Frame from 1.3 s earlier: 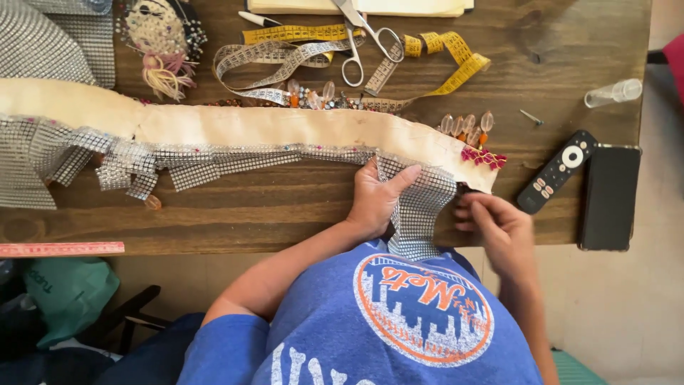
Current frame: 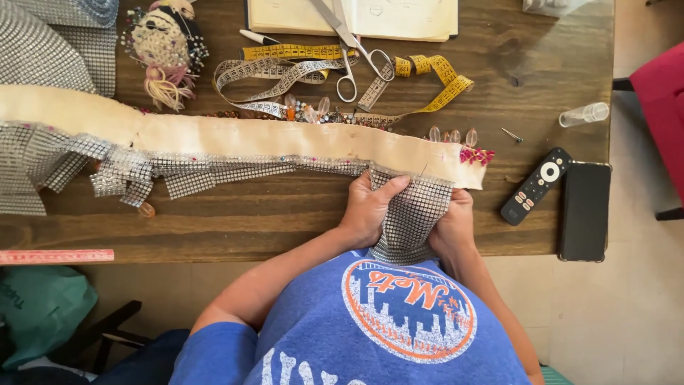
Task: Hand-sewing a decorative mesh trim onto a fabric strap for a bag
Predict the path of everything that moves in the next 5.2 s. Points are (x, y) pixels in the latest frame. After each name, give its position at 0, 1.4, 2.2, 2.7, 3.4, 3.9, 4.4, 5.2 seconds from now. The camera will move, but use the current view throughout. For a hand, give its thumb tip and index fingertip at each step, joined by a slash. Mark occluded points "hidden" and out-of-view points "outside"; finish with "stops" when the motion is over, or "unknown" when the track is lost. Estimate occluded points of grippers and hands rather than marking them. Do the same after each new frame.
sewing needle: (423, 171) hidden (453, 198) (428, 199) hidden hidden (411, 168) (450, 167)
left hand: (412, 175)/(400, 170) (412, 168)/(408, 173) (413, 173)/(409, 176) (403, 171)/(398, 177) (400, 170)/(395, 175) (406, 170)/(396, 180) (409, 171)/(402, 178) (410, 180)/(407, 183)
right hand: (419, 186)/(424, 176) (441, 218)/(434, 212) (485, 200)/(485, 203) (429, 209)/(426, 200) (410, 217)/(408, 212) (405, 213)/(402, 205) (408, 209)/(405, 200) (408, 201)/(405, 190)

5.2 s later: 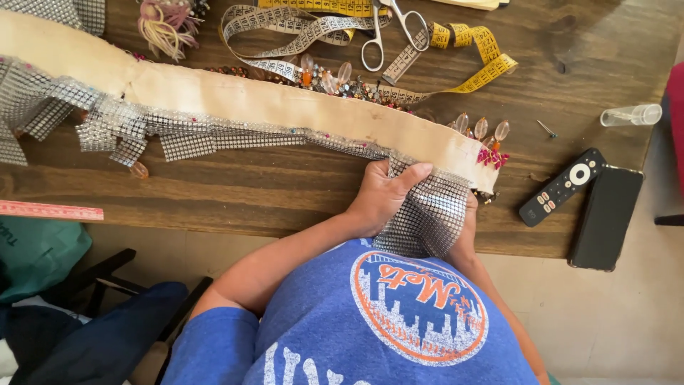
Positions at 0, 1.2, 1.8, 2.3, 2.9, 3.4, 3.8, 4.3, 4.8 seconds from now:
silver rhinestone mesh piece: (425, 212) (415, 216) (421, 213) (418, 207) (413, 207) (408, 211) (407, 212) (416, 211) (419, 217)
sewing needle: (477, 163) (463, 168) (472, 175) (451, 168) (438, 168) (422, 169) hidden hidden hidden
left hand: (432, 173)/(428, 175) (428, 161)/(424, 176) (422, 171)/(424, 185) (421, 165)/(421, 174) (423, 166)/(421, 175) (421, 167)/(419, 178) (421, 172)/(419, 177) stops
right hand: (425, 194)/(423, 181) (433, 165)/(439, 162) (501, 170)/(496, 176) (470, 166)/(456, 169) (463, 171)/(449, 173) (441, 172)/(439, 176) (438, 180)/(437, 182) (444, 173)/(441, 166) (451, 213)/(442, 203)

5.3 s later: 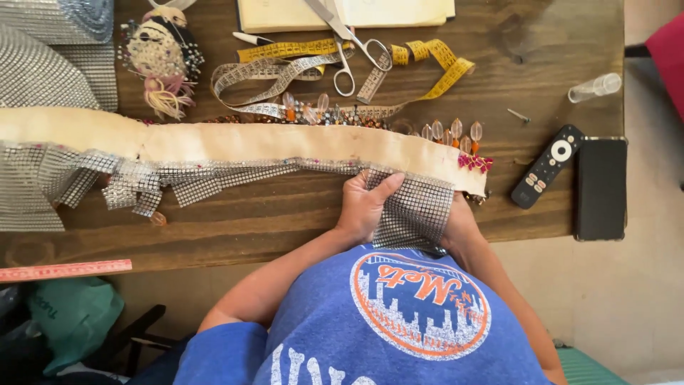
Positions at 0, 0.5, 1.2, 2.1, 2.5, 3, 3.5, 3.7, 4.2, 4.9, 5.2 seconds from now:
silver rhinestone mesh piece: (414, 212) (415, 215) (413, 217) (412, 213) (411, 209) (411, 210) (417, 96) (415, 113) (416, 107) (412, 104) (411, 105)
sewing needle: hidden hidden hidden hidden hidden hidden (421, 181) (420, 179) (415, 173) (410, 164) (416, 177)
left hand: (405, 175)/(398, 176) (410, 174)/(403, 173) (408, 176)/(401, 177) (408, 172)/(403, 173) (353, 177)/(357, 152) (409, 162)/(411, 162) (417, 147)/(390, 146) (408, 151)/(387, 129) (415, 146)/(415, 131) (392, 139)/(388, 132) (401, 142)/(379, 132)
right hand: (415, 185)/(411, 181) (412, 178)/(411, 175) (473, 206)/(469, 209) (437, 174)/(440, 191) (443, 178)/(446, 190) (443, 180)/(439, 183) (506, 111)/(470, 102) (433, 171)/(442, 164) (402, 171)/(412, 166) (412, 164)/(417, 166) (417, 190)/(420, 185)

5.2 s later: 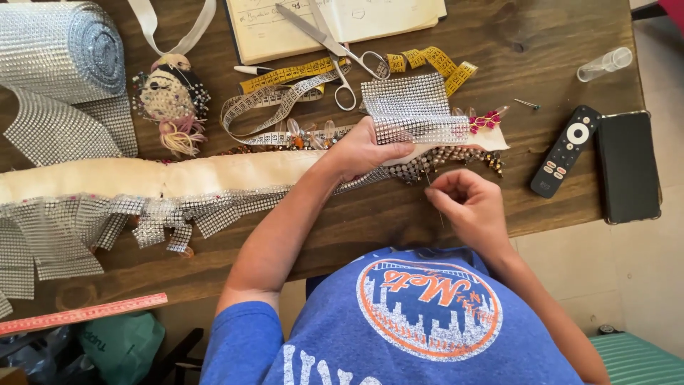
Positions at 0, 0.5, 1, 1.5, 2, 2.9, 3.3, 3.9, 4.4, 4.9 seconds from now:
cream fabric strap with beads and trim: (262, 171) (259, 169) (259, 168) (260, 168) (263, 168) (272, 170) (268, 172) (275, 170) stops
silver rhinestone mesh piece: (413, 109) (409, 108) (405, 105) (403, 105) (401, 128) (438, 211) (433, 221) (445, 207) stops
sewing needle: (427, 180) (416, 173) (412, 169) (426, 153) (429, 155) (434, 159) (426, 177) (460, 155) (452, 161) (445, 167)
left hand: (407, 148)/(384, 139) (414, 145)/(388, 137) (423, 143)/(394, 135) (433, 137)/(404, 135) (416, 156)/(393, 172) (395, 207)/(389, 192) (421, 176)/(417, 192) (433, 171)/(423, 186) (431, 178)/(426, 189) (443, 176)/(420, 193)
right hand: (430, 192)/(433, 187) (426, 180)/(412, 183) (419, 174)/(411, 178) (431, 165)/(432, 163) (427, 173)/(438, 164) (443, 168)/(449, 156) (430, 174)/(432, 172) (485, 137)/(485, 142) (472, 146)/(473, 151) (472, 157)/(455, 165)

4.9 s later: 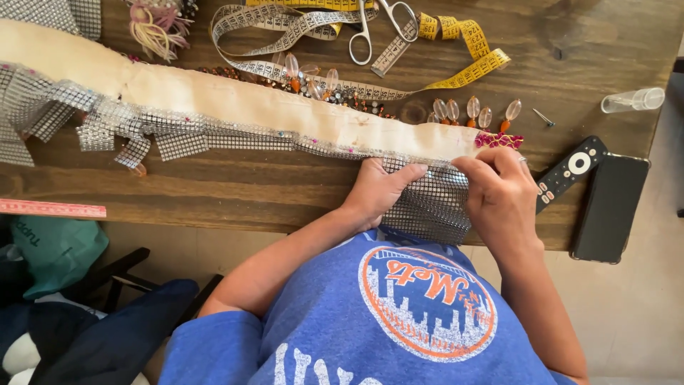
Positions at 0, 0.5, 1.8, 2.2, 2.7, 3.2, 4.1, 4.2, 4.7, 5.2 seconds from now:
silver rhinestone mesh piece: (430, 201) (429, 202) (426, 205) (432, 213) (431, 216) (437, 216) (434, 206) stops
sewing needle: (446, 163) (444, 162) (425, 161) hidden hidden hidden hidden hidden (455, 155) (453, 165)
left hand: (441, 172)/(412, 182) (455, 164)/(419, 173) (435, 172)/(429, 162) (449, 156)/(419, 180) (430, 169)/(399, 188) (451, 164)/(415, 187) (463, 168)/(421, 175) stops
right hand: (476, 160)/(457, 164) (467, 160)/(453, 165) (437, 163)/(443, 166) (417, 157)/(427, 158) (390, 186)/(419, 144) (412, 147)/(417, 139) (439, 153)/(440, 148) (440, 157)/(437, 155) (468, 151)/(472, 140) (461, 164)/(464, 160)

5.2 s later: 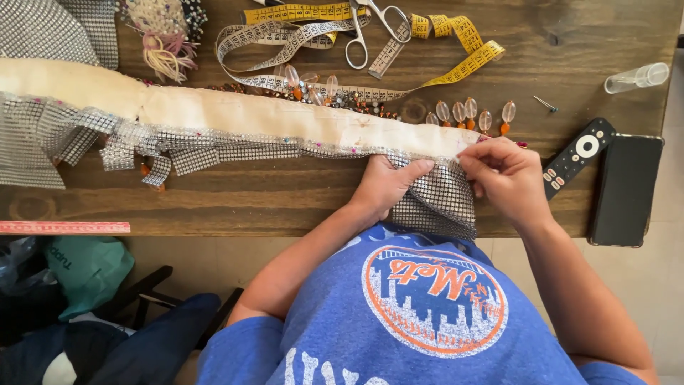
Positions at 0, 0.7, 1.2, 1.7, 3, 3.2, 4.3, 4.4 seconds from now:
silver rhinestone mesh piece: (434, 198) (434, 199) (432, 198) (434, 196) (425, 196) (426, 198) (418, 214) (416, 221)
sewing needle: (453, 158) (446, 159) (430, 160) (431, 158) (420, 154) hidden hidden hidden
left hand: (456, 157)/(422, 173) (457, 157)/(422, 173) (447, 163)/(416, 175) (429, 168)/(425, 151) (416, 154)/(415, 153) (420, 153)/(418, 150) (427, 163)/(425, 156) (422, 165)/(416, 165)
right hand: (461, 157)/(464, 153) (457, 158)/(460, 153) (438, 161)/(442, 156) (438, 161)/(442, 156) (428, 156)/(430, 154) (425, 157)/(428, 155) (446, 146)/(443, 146) (448, 148)/(440, 145)

